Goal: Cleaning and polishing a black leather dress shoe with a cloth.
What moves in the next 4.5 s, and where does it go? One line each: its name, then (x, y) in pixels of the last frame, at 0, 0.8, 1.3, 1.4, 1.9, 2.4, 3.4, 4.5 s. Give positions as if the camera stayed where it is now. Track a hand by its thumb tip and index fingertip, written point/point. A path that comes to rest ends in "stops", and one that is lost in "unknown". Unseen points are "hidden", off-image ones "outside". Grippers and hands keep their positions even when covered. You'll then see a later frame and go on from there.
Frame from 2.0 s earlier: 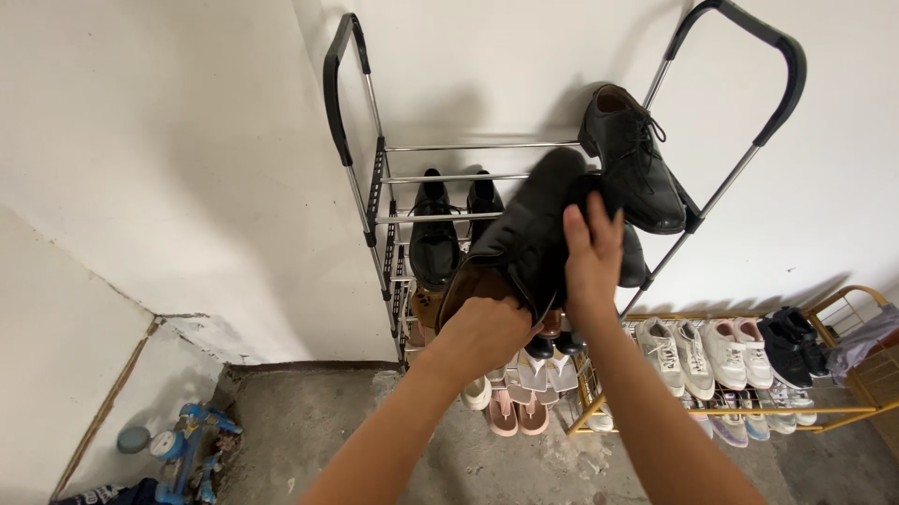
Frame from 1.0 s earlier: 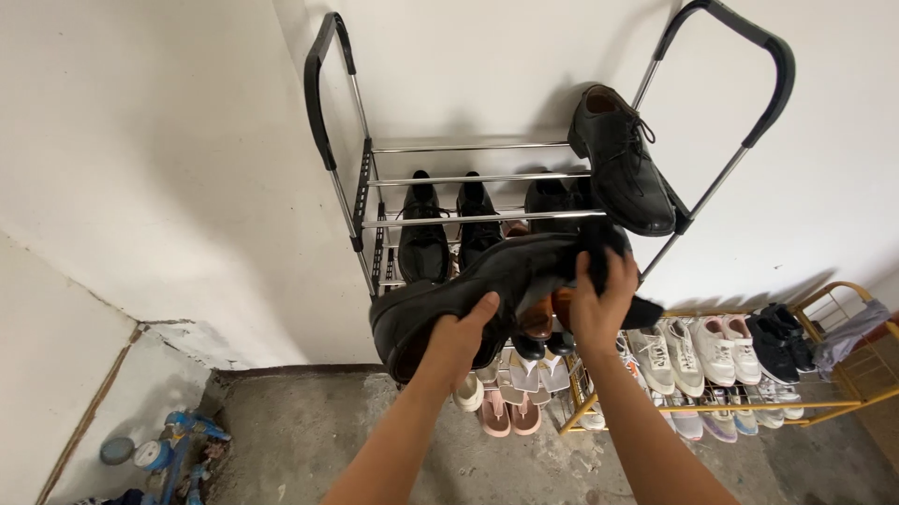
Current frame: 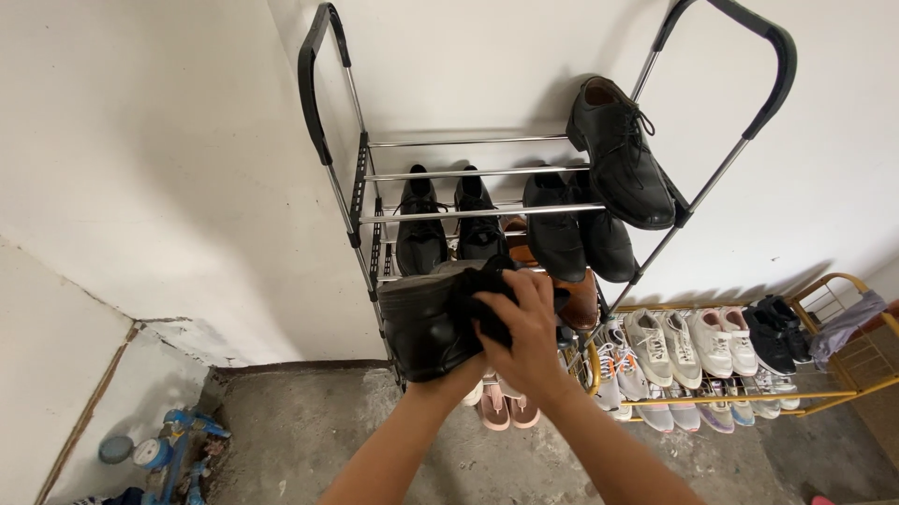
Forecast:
black leather dress shoe: (442, 320) (462, 298) (492, 314) (493, 336) (466, 388) (458, 390) (509, 355) (517, 336)
black cloth: (494, 297) (523, 308) (569, 321) (556, 317) (549, 370) (491, 335) (552, 342) (548, 330)
left hand: (476, 320)/(496, 310) (512, 325)/(511, 298) (471, 366)/(473, 363) (463, 386)/(473, 362) (499, 349)/(496, 342) (513, 377)/(512, 342) (529, 455)/(534, 418) (491, 315)/(496, 336)
right hand: (481, 325)/(480, 294) (489, 346)/(509, 294) (539, 310)/(544, 271) (527, 328)/(540, 283) (528, 342)/(530, 323) (486, 361)/(487, 344) (545, 354)/(550, 321) (512, 323)/(529, 311)

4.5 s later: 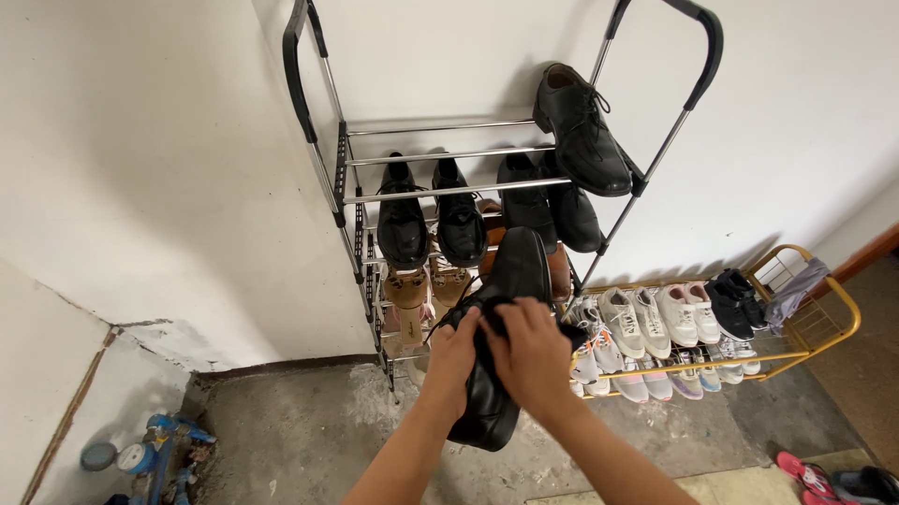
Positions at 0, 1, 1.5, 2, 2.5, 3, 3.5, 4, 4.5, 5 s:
black leather dress shoe: (499, 330) (512, 269) (516, 183) (503, 166) (499, 171) (499, 176) (503, 171) (489, 148) stops
black leather dress shoe: (580, 130) (580, 130) (580, 130) (580, 130) (580, 130) (580, 130) (580, 130) (578, 142) (587, 151) (589, 180)
black cloth: (527, 320) (640, 313) (561, 307) (530, 270) (523, 270) (527, 267) (537, 274) (571, 272) (580, 273) (614, 323)
left hand: (473, 310)/(479, 332) (510, 274)/(483, 263) (499, 160)/(511, 125) (492, 131)/(500, 102) (490, 138)/(496, 112) (490, 141)/(496, 115) (490, 140)/(496, 104) (527, 142)/(526, 111) (561, 194)/(563, 170) (514, 207)/(517, 197)
right hand: (493, 315)/(508, 303) (588, 275)/(596, 263) (556, 254)/(557, 251) (535, 215)/(538, 220) (532, 211)/(535, 219) (535, 210)/(536, 219) (561, 211)/(541, 234) (600, 192)/(569, 211) (606, 206)/(579, 215) (648, 274)/(620, 279)

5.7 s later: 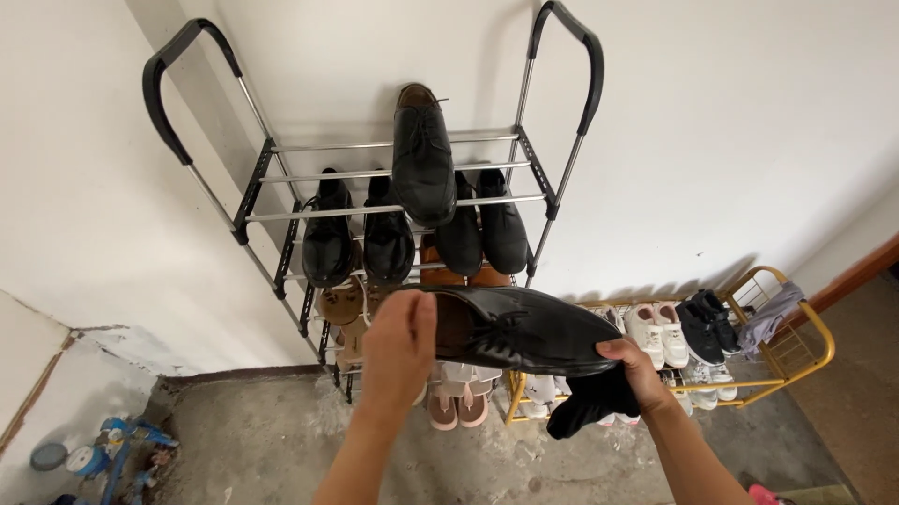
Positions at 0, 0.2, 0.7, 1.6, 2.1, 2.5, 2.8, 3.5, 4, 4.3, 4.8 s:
black leather dress shoe: (508, 330) (489, 350) (517, 356) (581, 355) (588, 358) (601, 360) (626, 360) (610, 371) (607, 365) (573, 355) (597, 318)
black cloth: (593, 400) (583, 412) (617, 377) (642, 297) (606, 312) (645, 293) (668, 329) (661, 344) (672, 345) (675, 361) (668, 313)
left hand: (423, 301)/(418, 300) (435, 302)/(424, 352) (504, 348)/(512, 351) (576, 363)/(579, 363) (585, 366)/(584, 364) (599, 365)/(597, 367) (621, 365)/(623, 366) (637, 390)/(633, 379) (635, 388)/(634, 391) (603, 394)/(599, 391) (623, 346)/(615, 325)
right hand: (604, 347)/(584, 353) (588, 357)/(572, 367) (642, 307)/(630, 312) (639, 318)/(641, 293) (612, 317)/(618, 295) (648, 306)/(651, 283) (667, 334)/(662, 308) (660, 352)/(662, 331) (676, 356)/(674, 333) (679, 347)/(672, 323) (664, 286)/(662, 270)

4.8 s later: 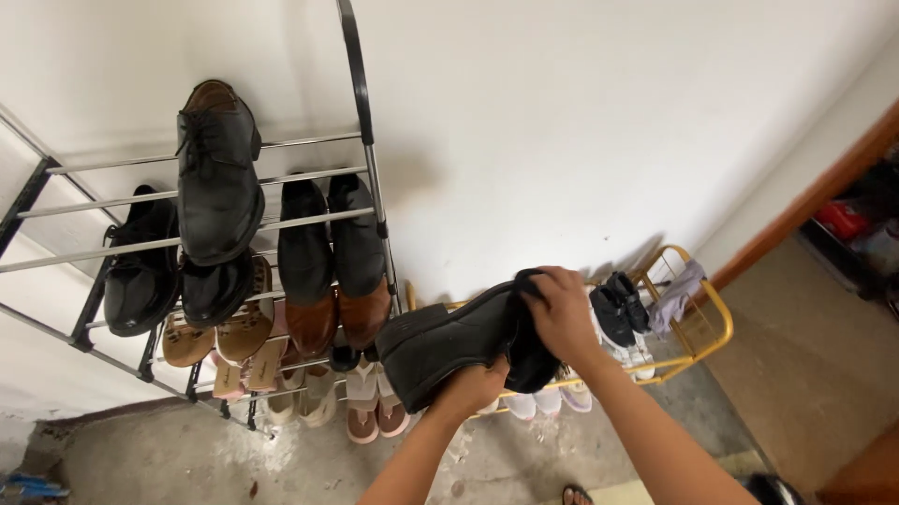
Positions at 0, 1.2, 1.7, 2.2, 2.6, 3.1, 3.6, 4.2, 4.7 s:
black leather dress shoe: (457, 341) (528, 310) (527, 308) (537, 307) (560, 288) (568, 286) (617, 283) (597, 269) (588, 291)
black cloth: (530, 330) (590, 267) (598, 260) (630, 286) (603, 274) (626, 266) (691, 235) (631, 259) (617, 244)
left hand: (505, 357)/(499, 334) (581, 316)/(576, 323) (579, 313)/(575, 316) (580, 317)/(575, 332) (572, 299)/(571, 286) (571, 296)/(576, 296) (603, 279)/(611, 287) (598, 274)/(597, 277) (589, 287)/(591, 289)
right hand: (526, 300)/(523, 283) (595, 265)/(587, 250) (598, 266)/(588, 252) (624, 257)/(619, 238) (615, 293)/(609, 277) (634, 283)/(629, 269) (662, 225)/(664, 207) (623, 287)/(621, 260) (615, 256)/(609, 234)

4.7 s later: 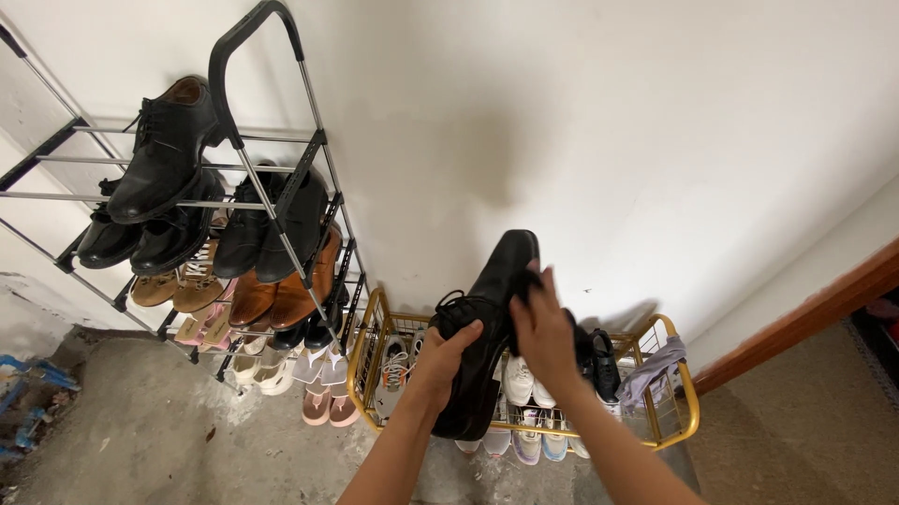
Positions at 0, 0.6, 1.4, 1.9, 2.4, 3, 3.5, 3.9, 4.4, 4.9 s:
black leather dress shoe: (480, 330) (478, 305) (488, 269) (432, 224) (474, 245) (435, 289) (475, 294) (462, 302) (447, 298) (485, 308)
black cloth: (525, 292) (518, 287) (520, 264) (479, 345) (491, 361) (531, 387) (518, 325) (523, 333) (512, 306) (522, 338)
left hand: (480, 326)/(485, 329) (475, 302)/(477, 301) (463, 270)/(479, 266) (412, 226)/(433, 218) (445, 248)/(474, 240) (492, 302)/(471, 316) (510, 346)/(505, 343) (493, 331)/(488, 334) (471, 290)/(478, 306) (449, 288)/(476, 285)
right hand: (516, 302)/(524, 280) (499, 297)/(511, 270) (511, 274)/(515, 253) (465, 362)/(470, 337) (535, 295)/(498, 289) (530, 321)/(524, 336) (520, 311)/(512, 292) (523, 337)/(516, 318) (518, 329)/(513, 304) (523, 326)/(531, 313)

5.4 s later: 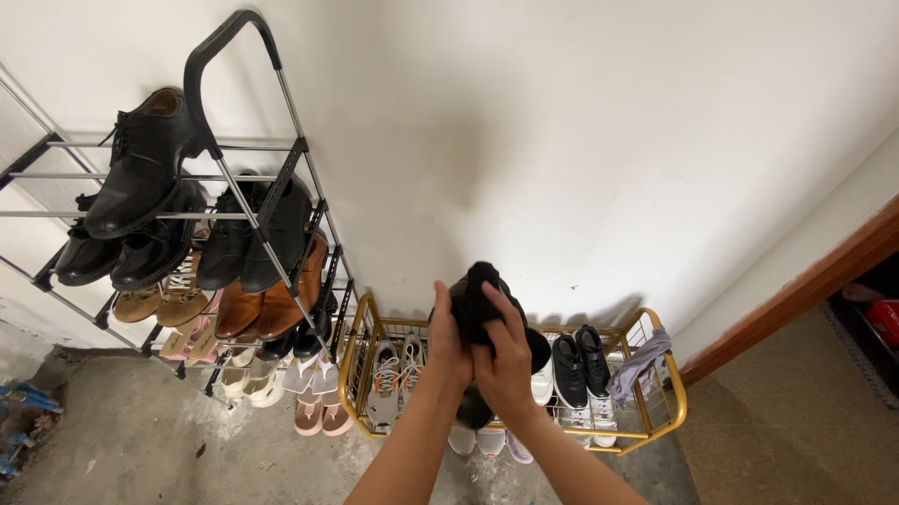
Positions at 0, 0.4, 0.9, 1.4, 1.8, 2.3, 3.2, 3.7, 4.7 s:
black leather dress shoe: (473, 330) (470, 306) (462, 298) (449, 301) (465, 296) (450, 315) (461, 319) (463, 334) (246, 366)
black cloth: (485, 297) (501, 329) (486, 369) (484, 318) (519, 311) (495, 333) (546, 286) (530, 256) (311, 353)
left hand: (440, 282)/(483, 281) (434, 285)/(459, 274) (431, 259)/(457, 262) (502, 398)/(493, 395) (473, 402)/(480, 382) (429, 311)/(448, 307) (457, 314)/(466, 309) (452, 317)/(458, 327) (272, 336)/(256, 302)
right hand: (484, 334)/(480, 315) (499, 351)/(501, 333) (498, 383)/(497, 373) (494, 327)/(494, 311) (496, 328)/(509, 309) (477, 353)/(488, 333) (501, 301)/(500, 299) (530, 262)/(534, 261) (290, 316)/(302, 307)

